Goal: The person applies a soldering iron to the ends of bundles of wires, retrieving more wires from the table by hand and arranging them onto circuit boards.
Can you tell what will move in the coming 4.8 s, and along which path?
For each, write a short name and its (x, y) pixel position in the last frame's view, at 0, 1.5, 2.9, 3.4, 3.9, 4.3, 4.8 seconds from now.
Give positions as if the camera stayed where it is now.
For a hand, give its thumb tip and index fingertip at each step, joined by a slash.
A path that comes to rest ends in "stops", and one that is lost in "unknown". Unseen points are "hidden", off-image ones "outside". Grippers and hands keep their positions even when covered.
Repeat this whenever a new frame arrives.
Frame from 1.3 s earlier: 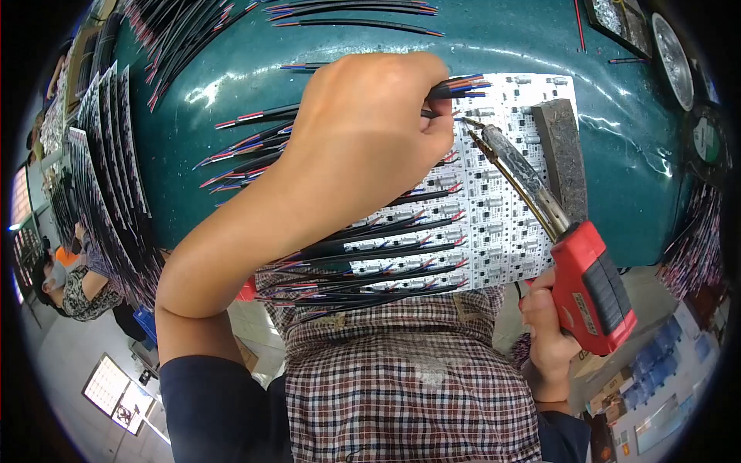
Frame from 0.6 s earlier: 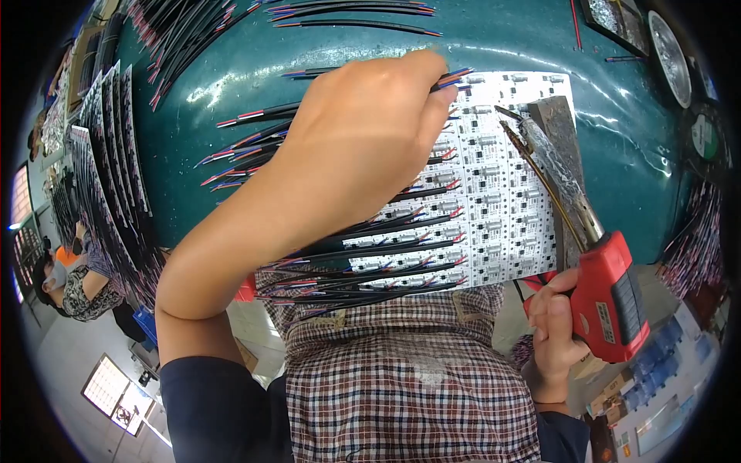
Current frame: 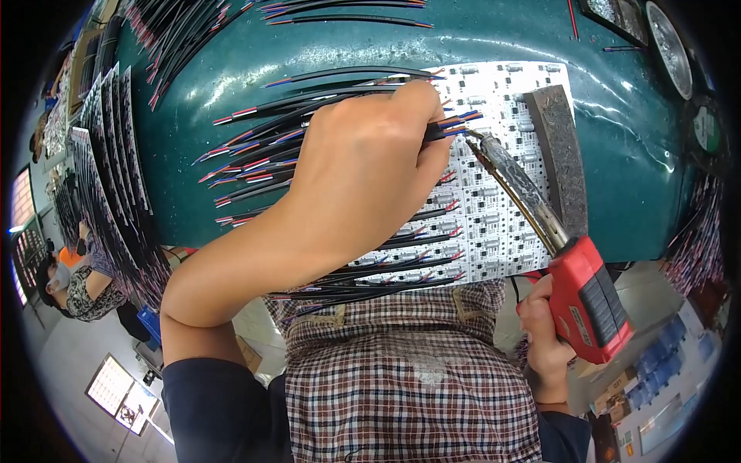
red soldering gun: (571, 257) (588, 269) (569, 285) (560, 286) (581, 288) (577, 295) (543, 271)
bundle of black wires with blue and red tips: (433, 130) (442, 122) (454, 182) (451, 172) (442, 151) (433, 178) (415, 162)
left hand: (444, 137)/(424, 128) (450, 140)/(437, 128) (443, 178)/(435, 175) (444, 173)/(435, 171) (444, 172)/(437, 164) (431, 188)/(432, 171) (418, 168)/(398, 170)
right hand: (526, 303)/(533, 291) (538, 307)/(542, 298) (523, 322)/(527, 319) (512, 326)/(522, 309) (530, 326)/(541, 300) (531, 331)/(540, 304) (498, 313)/(505, 295)

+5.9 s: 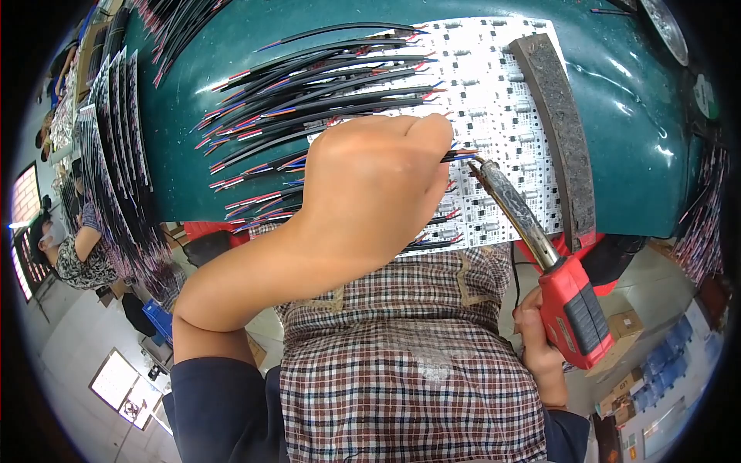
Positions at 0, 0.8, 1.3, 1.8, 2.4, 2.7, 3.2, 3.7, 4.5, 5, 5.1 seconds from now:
red soldering gun: (560, 274) (584, 285) (563, 272) (562, 282) (557, 267) (564, 285) (555, 270) (562, 282) (577, 283) (560, 293) (558, 293)
bundle of black wires with blue and red tips: (448, 156) (451, 120) (414, 157) (429, 171) (420, 141) (439, 161) (430, 152) (431, 151) (448, 147) hidden hidden
left hand: (437, 156)/(431, 154) (436, 133)/(435, 119) (426, 161)/(414, 148) (429, 175)/(421, 161) (430, 153)/(412, 146) (452, 176)/(434, 169) (432, 157)/(419, 149) (433, 161)/(423, 156) (429, 153)/(426, 150) (445, 186)/(439, 186) (447, 186)/(440, 187)
right hand: (510, 316)/(518, 302) (534, 317)/(546, 298) (516, 310)/(527, 280) (514, 319)/(522, 303) (507, 306)/(516, 291) (511, 321)/(520, 307) (507, 311)/(515, 294) (513, 318)/(522, 306) (530, 312)/(535, 308) (515, 329)/(524, 314) (510, 328)/(518, 313)

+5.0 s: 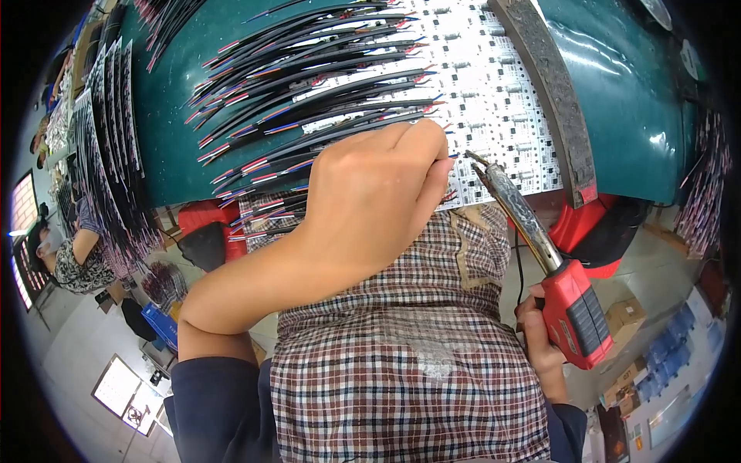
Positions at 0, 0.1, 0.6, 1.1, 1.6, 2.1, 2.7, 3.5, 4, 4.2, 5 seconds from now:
red soldering gun: (564, 279) (561, 279) (565, 271) (552, 272) (649, 308) (656, 322) (547, 277) (549, 280) (560, 287) (608, 282) (608, 68)
white circuit board panel: (440, 88) (440, 88) (440, 88) (440, 88) (440, 88) (440, 88) (440, 88) (440, 88) (440, 88) (440, 88) (400, 102)
dark metal bar: (557, 90) (557, 90) (557, 90) (557, 90) (557, 90) (557, 90) (557, 90) (557, 90) (557, 90) (557, 90) (545, 53)
left hand: (444, 164)/(438, 163) (446, 164)/(439, 163) (439, 150)/(426, 155) (431, 159)/(427, 161) (432, 148)/(426, 145) outside (428, 174)/(421, 171) (430, 170)/(425, 170) (432, 171)/(429, 173) (433, 176)/(431, 176) (411, 174)/(443, 94)
right hand: (519, 318)/(528, 302) (513, 318)/(521, 302) (515, 306)/(525, 292) (509, 310)/(516, 295) (590, 321)/(598, 311) (592, 333)/(596, 323) (505, 310)/(514, 297) (506, 311)/(513, 297) (510, 312)/(518, 302) (552, 302)/(560, 286) (552, 125)/(614, 98)

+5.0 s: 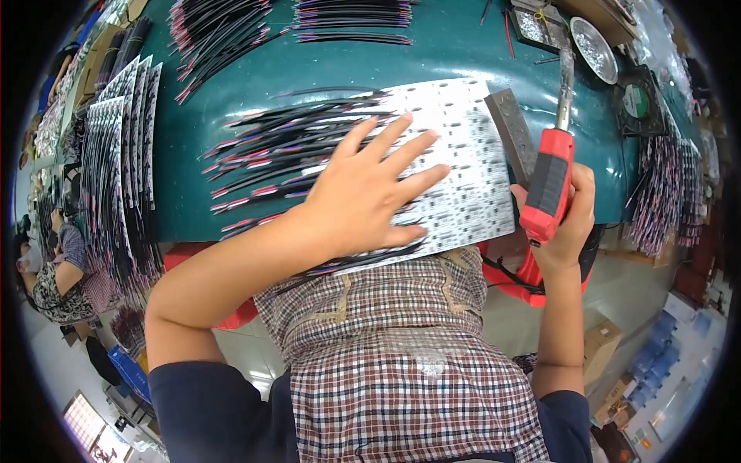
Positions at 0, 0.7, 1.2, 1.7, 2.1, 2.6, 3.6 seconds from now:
red soldering gun: (557, 144) (540, 172) (649, 233) (660, 261) (659, 258) (649, 241) (638, 267)
white circuit board panel: (415, 174) (405, 197) stops
dark metal bar: (514, 137) (523, 179) stops
large pile of black wires with red tips: hidden (242, 17) (242, 17) outside outside (245, 57) (261, 75)
left hand: (419, 228)/(445, 169) (350, 123)/(369, 100) (257, 52)/(257, 25) outside outside (286, 5)/outside (276, 44)/(267, 29)
right hand: (517, 186)/(560, 164) (521, 204)/(552, 187) (599, 250)/(629, 235) (611, 278)/(632, 264) (607, 280)/(628, 265) (600, 269)/(620, 249) (582, 290)/(606, 274)

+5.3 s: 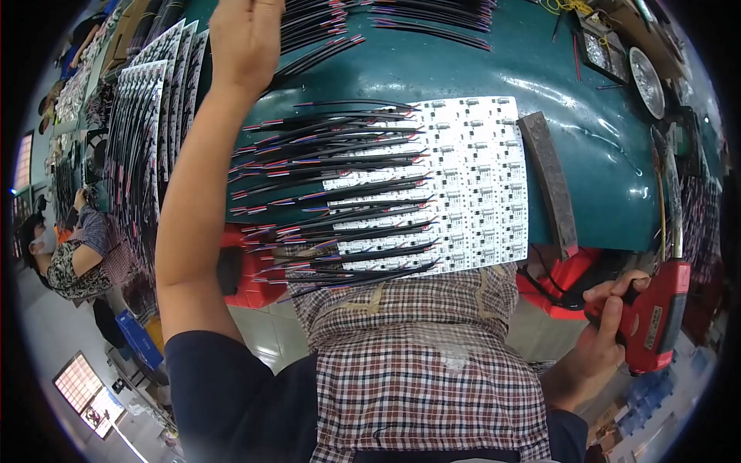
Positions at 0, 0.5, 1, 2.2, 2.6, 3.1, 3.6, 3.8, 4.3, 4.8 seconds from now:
red soldering gun: (671, 274) (653, 238) (587, 195) (565, 187) (567, 191) (567, 191) (563, 193) (568, 193) (562, 196) (576, 195)
bundle of black wires with red and white tips: hidden (357, 14) (427, 88) (434, 96) (427, 87) (433, 92) (428, 85) stops
large pile of black wires with red tips: (299, 23) (282, 33) stops
left hand: outside (396, 27)/(390, 21) (433, 101)/(416, 90) (430, 107)/(419, 96) (431, 105)/(419, 96) (429, 108)/(416, 100) (430, 105)/(415, 99) stops
right hand: (611, 294)/(638, 275) (599, 286)/(604, 247) (546, 243)/(557, 211) (531, 233)/(543, 214) (534, 237)/(543, 215) (534, 234)/(543, 213) (532, 238)/(545, 213) (534, 236)/(546, 210) (531, 240)/(538, 232) (542, 235)/(546, 227)

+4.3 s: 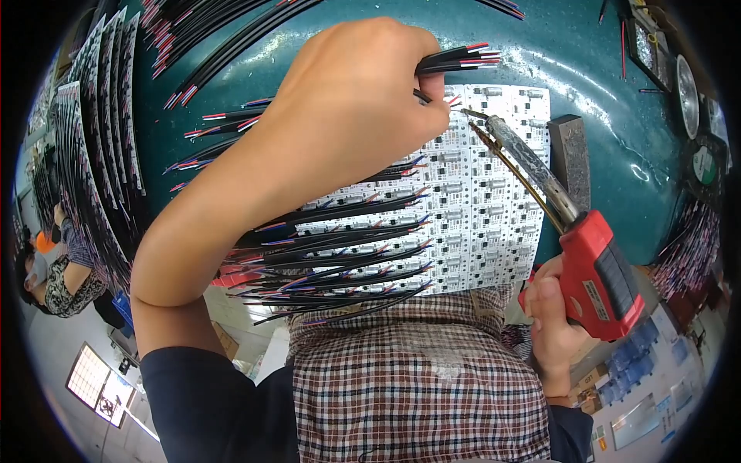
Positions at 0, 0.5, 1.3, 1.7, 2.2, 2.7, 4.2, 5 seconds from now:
red soldering gun: (584, 234) (601, 242) (599, 261) (578, 247) (590, 250) (592, 248) (579, 263) (593, 266)
bundle of black wires with red and white tips: (432, 64) (438, 67) (436, 107) (442, 120) (447, 123) (444, 119) (438, 109) (442, 108)
left hand: (432, 96)/(411, 83) (433, 97)/(411, 80) (442, 135)/(425, 110) (447, 129)/(424, 126) (440, 130)/(422, 126) (441, 128)/(423, 122) (442, 135)/(422, 116) (449, 135)/(423, 111)
right hand: (538, 280)/(546, 267) (552, 282)/(557, 266) (546, 298)/(551, 283) (532, 290)/(540, 278) (539, 290)/(551, 269) (539, 290)/(551, 266) (532, 298)/(538, 288) (546, 298)/(548, 288)

